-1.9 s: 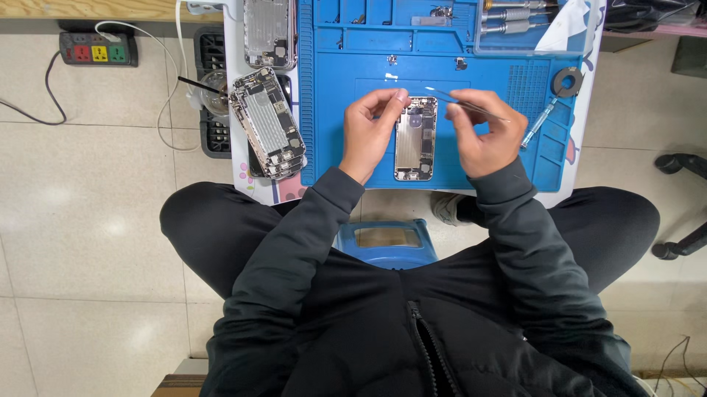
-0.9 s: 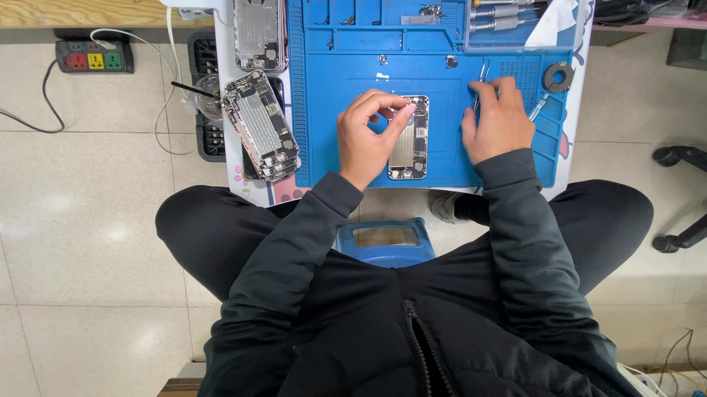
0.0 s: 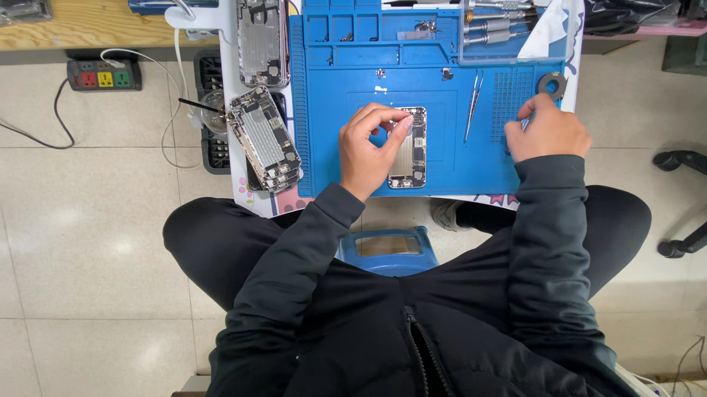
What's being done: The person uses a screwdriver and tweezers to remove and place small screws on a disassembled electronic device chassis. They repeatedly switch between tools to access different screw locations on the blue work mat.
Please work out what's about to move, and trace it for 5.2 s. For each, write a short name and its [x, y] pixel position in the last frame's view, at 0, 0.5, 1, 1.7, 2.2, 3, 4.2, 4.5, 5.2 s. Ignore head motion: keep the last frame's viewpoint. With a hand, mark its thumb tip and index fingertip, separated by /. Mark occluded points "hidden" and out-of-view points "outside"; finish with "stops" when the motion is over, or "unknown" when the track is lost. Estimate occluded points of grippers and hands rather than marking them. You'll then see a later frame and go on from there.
light blue precision screwdriver: [508, 124] [466, 132] [464, 98] [471, 111] [467, 114] [466, 113] [417, 95] [413, 98] [411, 99]
left hand: [408, 120]/[410, 121] [413, 124]/[413, 123] [413, 125]/[414, 124] [413, 126]/[414, 124] [414, 127]/[417, 125] [413, 128]/[415, 123] [404, 154]/[391, 123] stops
right hand: [520, 123]/[524, 120] [463, 129]/[448, 111] [450, 95]/[434, 91] [444, 113]/[445, 114] [439, 114]/[441, 118] [440, 112]/[440, 116] [403, 96]/[405, 96] stops

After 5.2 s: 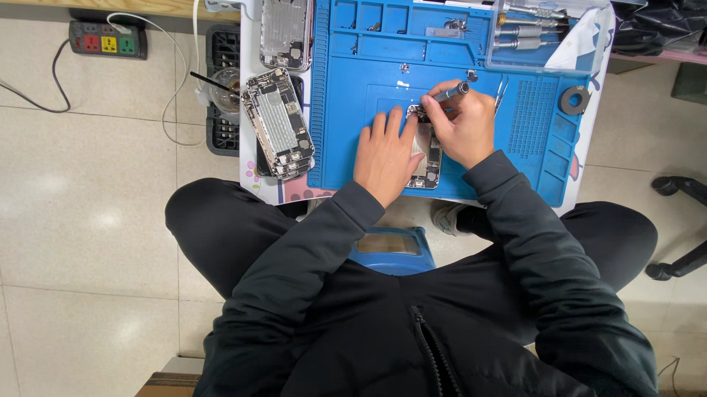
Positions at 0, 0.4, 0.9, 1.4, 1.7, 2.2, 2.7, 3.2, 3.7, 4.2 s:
light blue precision screwdriver: [445, 96] [442, 98] [439, 93] [436, 83] [428, 82] [423, 87] [423, 88] [421, 88] hidden hidden
right hand: [429, 94]/[430, 96] [426, 96]/[428, 96] [417, 100]/[442, 77] [430, 81]/[428, 74] [429, 79]/[424, 77] [417, 86]/[424, 80] [432, 86]/[424, 83] [419, 87]/[419, 83] [420, 85]/[420, 78] [420, 88]/[420, 77]

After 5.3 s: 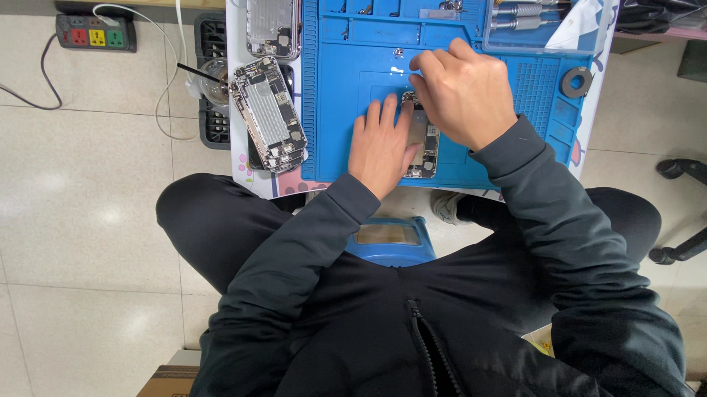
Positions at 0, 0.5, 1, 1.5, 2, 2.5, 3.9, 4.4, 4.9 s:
right hand: [412, 74]/[420, 68] [422, 73]/[417, 68] [412, 74]/[420, 78] [413, 76]/[420, 72] [416, 78]/[415, 67] [421, 74]/[419, 76] [418, 77]/[422, 83] [417, 77]/[423, 85] [422, 85]/[428, 73]

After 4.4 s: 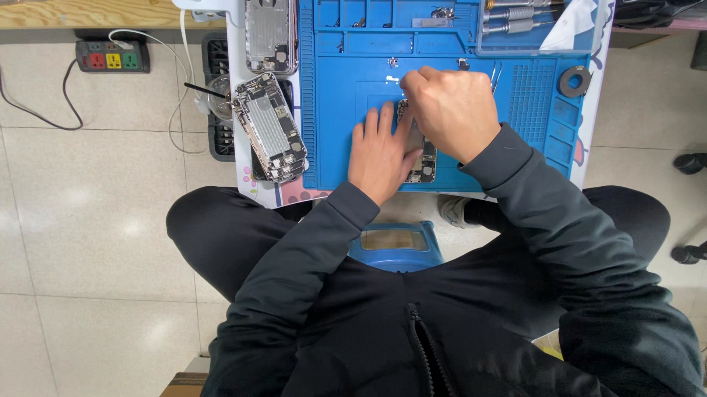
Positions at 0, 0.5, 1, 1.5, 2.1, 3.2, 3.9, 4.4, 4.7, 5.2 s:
curved metal tweezers: [495, 82] [495, 82] [495, 82] [495, 82] [495, 82] [495, 82] [495, 82] [490, 103] [484, 91] [467, 107]
light blue precision screwdriver: hidden hidden [490, 87] [535, 115] [549, 135] [558, 135] [557, 132] stops
right hand: [411, 85]/[417, 92] [415, 93]/[421, 81] [492, 95]/[488, 73] [536, 105]/[543, 95] [548, 116]/[563, 117] [558, 115]/[570, 111] [502, 84]/[516, 86] [495, 91]/[502, 98] [483, 81]/[493, 76] [458, 99]/[468, 81]

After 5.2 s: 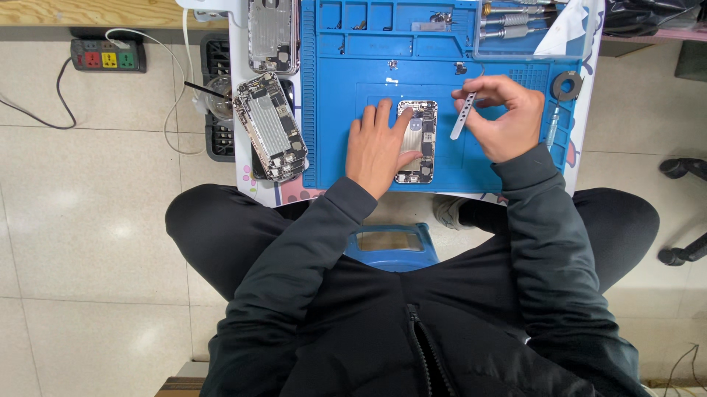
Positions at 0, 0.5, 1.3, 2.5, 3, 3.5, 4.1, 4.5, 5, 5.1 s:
curved metal tweezers: [466, 107] [478, 87] [466, 95] [429, 64] [429, 64] [429, 64] [454, 95] [448, 100] stops
small silver metal bracket: [392, 64] [392, 64] [392, 64] [392, 64] [392, 64] [392, 65] [414, 103] [412, 107] stops
right hand: [456, 100]/[466, 82] [466, 87]/[462, 83] [455, 94]/[455, 87] [413, 66]/[413, 59] [412, 65]/[412, 59] [413, 65]/[413, 60] [436, 98]/[437, 93] [434, 102]/[431, 97] [429, 102]/[426, 97] [429, 103]/[425, 98]

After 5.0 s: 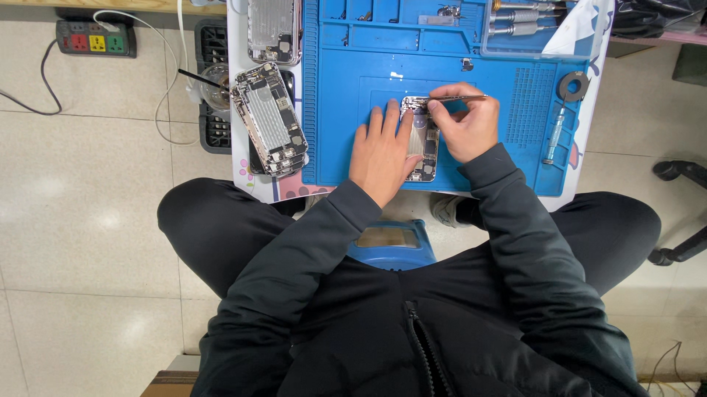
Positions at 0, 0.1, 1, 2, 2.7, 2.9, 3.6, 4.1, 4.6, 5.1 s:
curved metal tweezers: [451, 99] [450, 98] [449, 98] [449, 97] [474, 88] [483, 86] [452, 70] [438, 72] stops
left hand: [420, 158]/[409, 113] [421, 157]/[409, 113] [421, 159]/[409, 110] [422, 160]/[408, 108] [423, 156]/[407, 104] [424, 155]/[406, 102] stops
right hand: [435, 99]/[432, 94] [434, 100]/[431, 94] [434, 101]/[430, 97] [434, 99]/[429, 95] [451, 88]/[453, 79] [462, 82]/[462, 79] [435, 65]/[431, 63] [422, 68]/[420, 70] stops

